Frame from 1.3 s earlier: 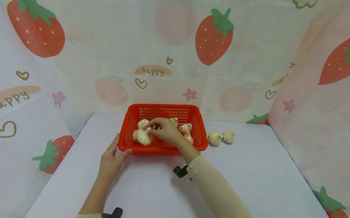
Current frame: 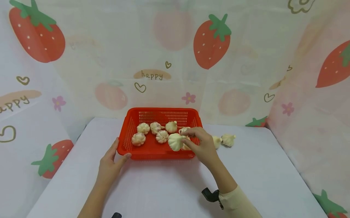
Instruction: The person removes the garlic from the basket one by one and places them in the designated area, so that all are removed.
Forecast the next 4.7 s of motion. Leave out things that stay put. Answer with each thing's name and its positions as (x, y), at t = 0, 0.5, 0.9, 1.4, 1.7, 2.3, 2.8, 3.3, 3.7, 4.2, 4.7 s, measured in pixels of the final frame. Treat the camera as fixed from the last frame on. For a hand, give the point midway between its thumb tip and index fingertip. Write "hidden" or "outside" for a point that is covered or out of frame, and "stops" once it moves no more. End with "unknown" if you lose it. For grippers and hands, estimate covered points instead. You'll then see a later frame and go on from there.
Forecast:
white garlic bulb: (176, 142) (191, 143) (200, 142) (216, 135) (228, 131) (245, 129) (247, 131) (244, 134) (242, 137) stops
right hand: (180, 136) (195, 138) (204, 137) (221, 131) (232, 129) (247, 127) (247, 128) (243, 130) (242, 132) (240, 133) (239, 133)

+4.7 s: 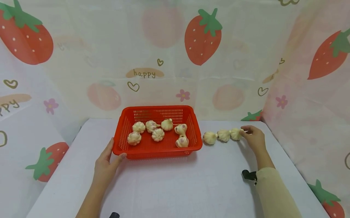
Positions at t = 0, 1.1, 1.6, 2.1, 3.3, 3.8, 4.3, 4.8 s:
right hand: (234, 128) (238, 129) (236, 126) (229, 121) (192, 103) (180, 94) (173, 93) (170, 104)

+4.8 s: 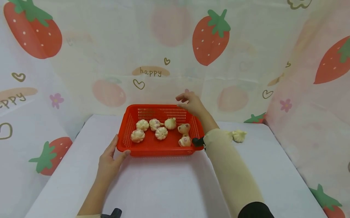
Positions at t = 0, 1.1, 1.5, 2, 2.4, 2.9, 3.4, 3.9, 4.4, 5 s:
white garlic bulb: (170, 124) (170, 124) (170, 124) (170, 122) (168, 117) (170, 113) (171, 113) (176, 120) (185, 126) (197, 135)

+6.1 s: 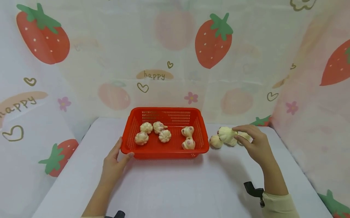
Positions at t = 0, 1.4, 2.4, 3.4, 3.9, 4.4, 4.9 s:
white garlic bulb: (226, 135) (264, 127) (259, 134) (257, 139) stops
right hand: (228, 132) (263, 126) (257, 131) (255, 133) (252, 131) stops

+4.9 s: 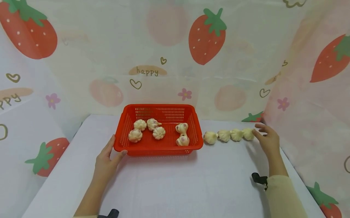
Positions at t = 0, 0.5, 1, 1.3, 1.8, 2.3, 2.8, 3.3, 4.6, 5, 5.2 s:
right hand: (247, 126) (241, 124) (231, 120) (220, 117) (204, 115) (191, 114) (177, 116) (166, 116) (159, 123) unknown

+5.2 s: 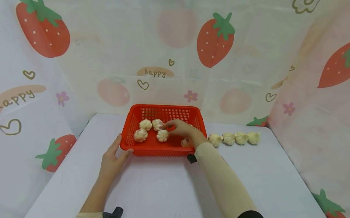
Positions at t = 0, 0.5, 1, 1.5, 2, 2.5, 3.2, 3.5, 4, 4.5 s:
pink-tinged garlic bulb: (162, 136) (162, 141) (159, 143) (159, 143) (159, 143) (160, 143) (158, 141) (160, 138) (165, 136) (170, 130)
right hand: (163, 130) (163, 134) (161, 136) (160, 138) (161, 139) (161, 140) (163, 137) (163, 132) (167, 128) (174, 123)

